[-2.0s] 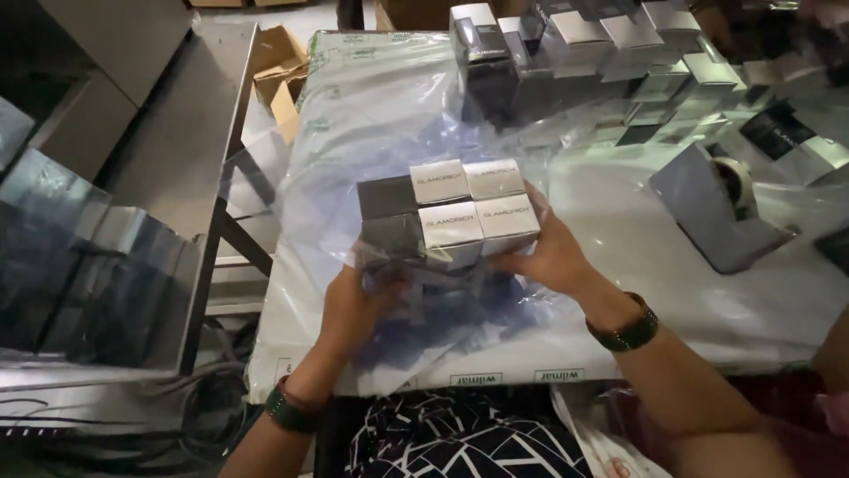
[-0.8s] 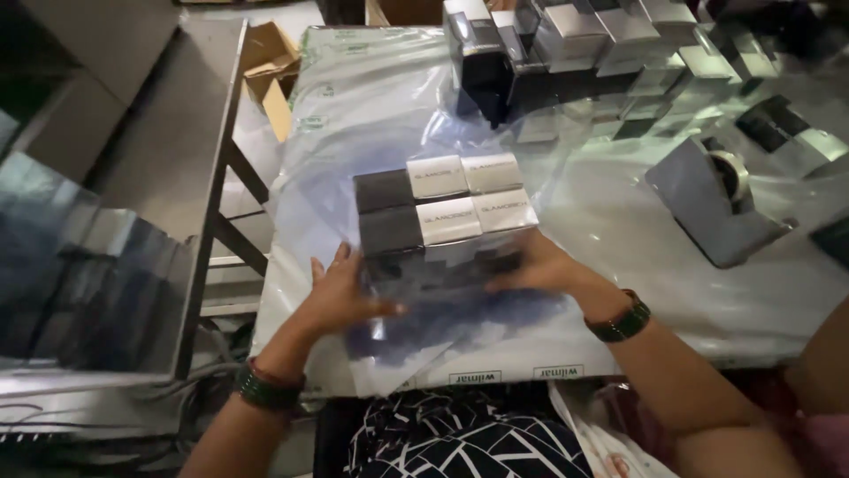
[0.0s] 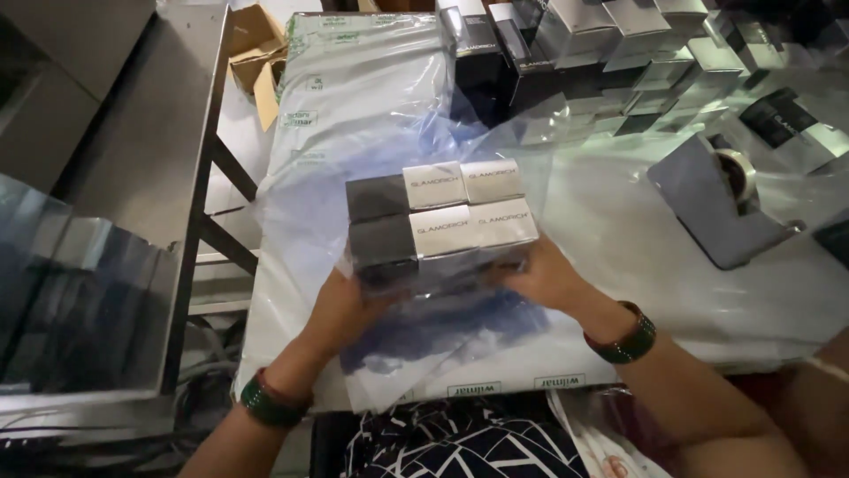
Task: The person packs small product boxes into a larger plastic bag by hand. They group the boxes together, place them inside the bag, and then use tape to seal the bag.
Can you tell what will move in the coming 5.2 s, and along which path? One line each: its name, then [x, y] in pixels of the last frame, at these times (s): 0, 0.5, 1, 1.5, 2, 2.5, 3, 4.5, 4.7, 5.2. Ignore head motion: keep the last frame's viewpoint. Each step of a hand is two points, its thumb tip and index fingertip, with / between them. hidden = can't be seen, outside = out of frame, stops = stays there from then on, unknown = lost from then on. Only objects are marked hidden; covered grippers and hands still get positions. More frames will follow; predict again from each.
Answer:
stack of black and silver product boxes: [440, 231] [438, 234] [440, 237] [443, 231] [446, 230] [445, 237] [420, 168] [421, 274] [423, 292] [418, 315]
clear plastic bag: [440, 220] [438, 225] [442, 234] [443, 228] [445, 226] [445, 232] [415, 172] [422, 231] [425, 238] [415, 273]
left hand: [407, 293]/[390, 241] [402, 299]/[369, 232] [387, 299]/[380, 247] [404, 295]/[378, 233] [404, 305]/[360, 222] [406, 302]/[405, 284] [313, 174]/[305, 160] [247, 171]/[236, 159] [244, 143]/[241, 115] [306, 229]/[305, 206]
right hand: [489, 275]/[485, 240] [531, 241]/[545, 195] [521, 266]/[537, 245] [492, 275]/[486, 226] [507, 273]/[512, 191] [489, 282]/[483, 267] [535, 155]/[523, 162] [589, 92]/[578, 86] [612, 75]/[604, 68] [306, 234]/[335, 177]

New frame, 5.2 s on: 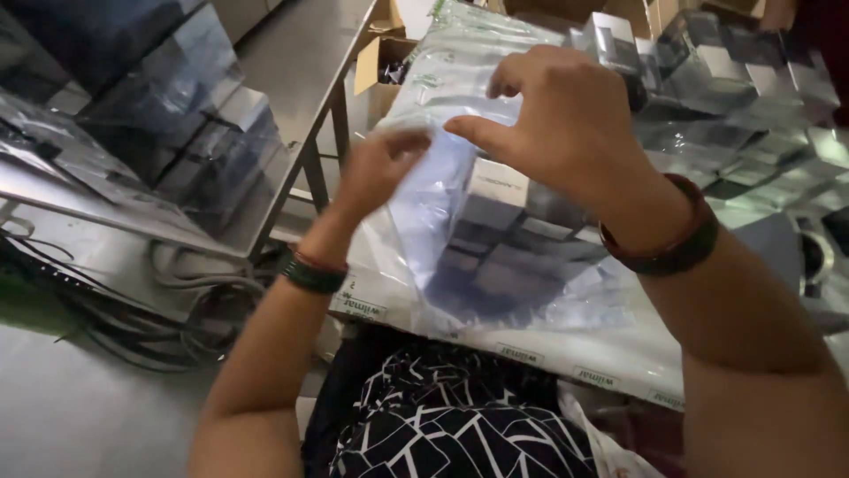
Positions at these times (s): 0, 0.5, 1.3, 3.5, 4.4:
stack of black and silver product boxes: [517, 232] [533, 206] [571, 185] hidden [543, 189]
clear plastic bag: [511, 212] [539, 186] [569, 178] hidden [545, 184]
left hand: [423, 151]/[428, 131] [431, 207]/[434, 198] [467, 139]/[467, 144] unknown
right hand: [458, 128]/[497, 92] [585, 52]/[586, 53] [625, 58]/[639, 53] [563, 269]/[560, 221] [657, 242]/[646, 231]

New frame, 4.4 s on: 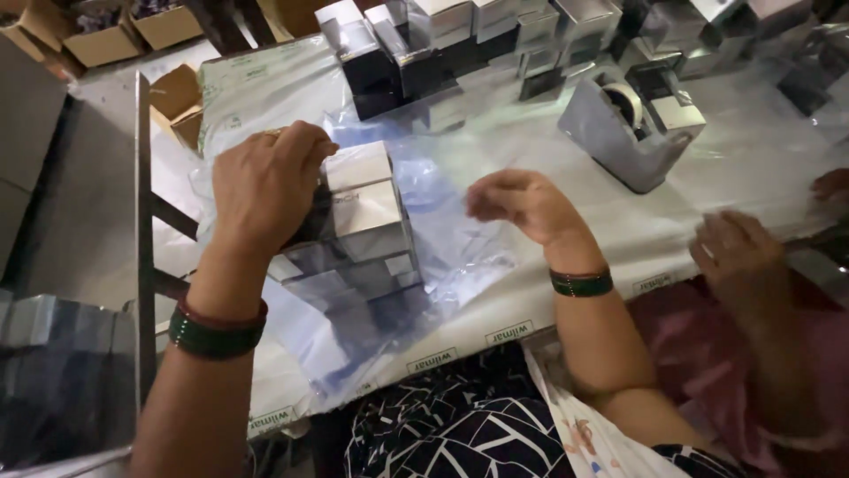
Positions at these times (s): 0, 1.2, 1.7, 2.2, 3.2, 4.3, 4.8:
stack of black and silver product boxes: [348, 232] [366, 244] [373, 235] [388, 264] [384, 228] [334, 277] [358, 214]
clear plastic bag: [348, 226] [367, 234] [358, 218] [360, 242] [371, 222] [326, 280] [357, 210]
left hand: [330, 143]/[319, 147] [265, 237]/[303, 218] [265, 231]/[298, 209] [265, 255]/[294, 227] [271, 245]/[336, 223] [233, 337]/[253, 301] [252, 256]/[274, 218]
right hand: [492, 192]/[480, 187] [427, 241]/[411, 237] [417, 214]/[398, 211] [425, 239]/[416, 213] [429, 253]/[395, 196] [396, 310]/[351, 231] [414, 233]/[377, 187]

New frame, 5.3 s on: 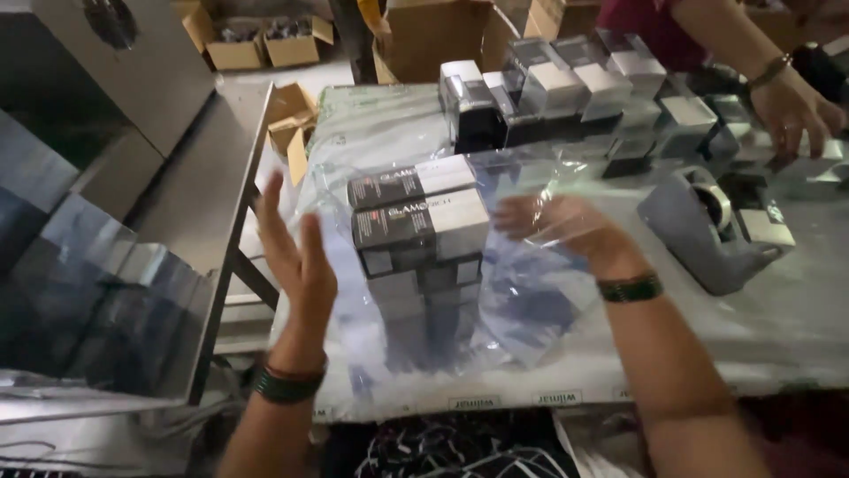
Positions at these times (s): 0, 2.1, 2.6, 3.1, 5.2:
stack of black and silver product boxes: [418, 246] [418, 246] [418, 246] [418, 246] [388, 247]
clear plastic bag: [435, 236] [450, 256] [453, 263] [419, 258] [455, 256]
right hand: [541, 228]/[505, 205] [416, 170]/[420, 165] [421, 183]/[425, 177] [425, 201]/[422, 177] [469, 231]/[456, 219]

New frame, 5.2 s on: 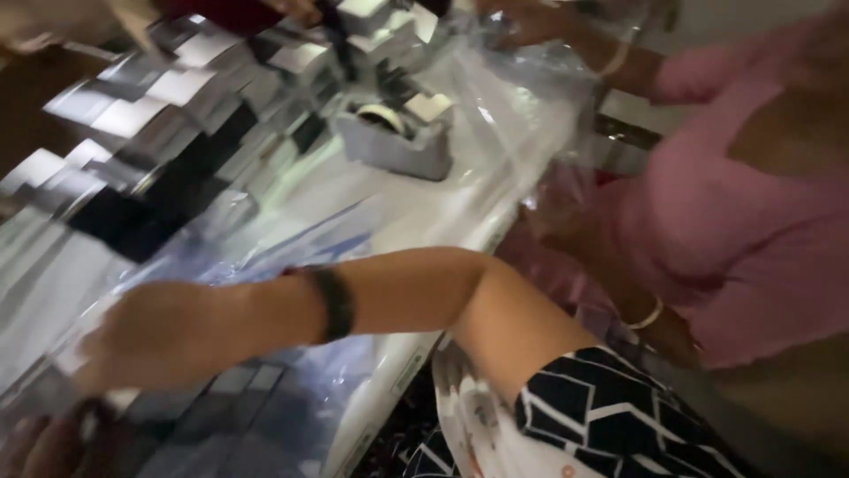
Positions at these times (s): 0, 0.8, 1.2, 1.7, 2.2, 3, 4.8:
stack of black and silver product boxes: [166, 405] [97, 433] [92, 447] [99, 444] [98, 433] [108, 430] hidden
clear plastic bag: [166, 396] [91, 420] [85, 434] [89, 434] [89, 422] [114, 412] hidden
strip of clear tape: hidden hidden hidden hidden [411, 131] [425, 144] hidden
left hand: [105, 437]/[93, 415] [114, 465]/[70, 461] [116, 476]/[60, 451] [114, 468]/[63, 450] [111, 456]/[67, 449] [104, 471]/[73, 463] unknown
right hand: [123, 384]/[96, 390] [397, 116]/[408, 94] [387, 149]/[391, 131] [393, 129]/[388, 130] [425, 132]/[423, 128] [435, 149]/[433, 129] [410, 141]/[414, 147]

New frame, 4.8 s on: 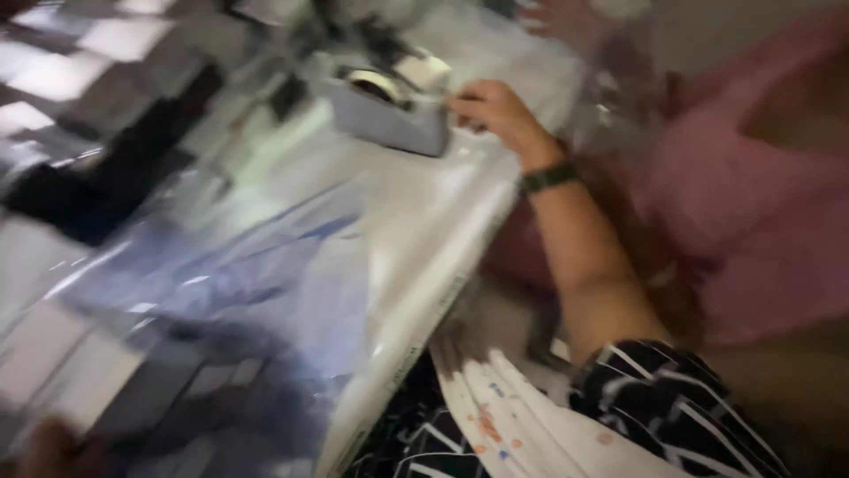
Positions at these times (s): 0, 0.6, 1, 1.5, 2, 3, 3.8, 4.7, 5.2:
stack of black and silver product boxes: hidden [4, 452] [19, 444] [32, 434] [30, 431] [75, 452] [68, 423] [79, 405] outside
clear plastic bag: hidden [6, 437] [21, 430] [32, 420] [30, 417] [93, 425] [76, 412] [80, 391] outside
strip of clear tape: hidden [442, 99] [457, 105] [466, 115] [347, 199] [79, 359] [89, 367] hidden hidden
right hand: [451, 103]/[453, 111] [446, 101]/[449, 95] [457, 98]/[461, 96] [472, 108]/[467, 104] [358, 179]/[353, 179] [80, 374]/[13, 330] [96, 369]/[94, 354] [198, 347]/[232, 319] [258, 396]/[265, 375]

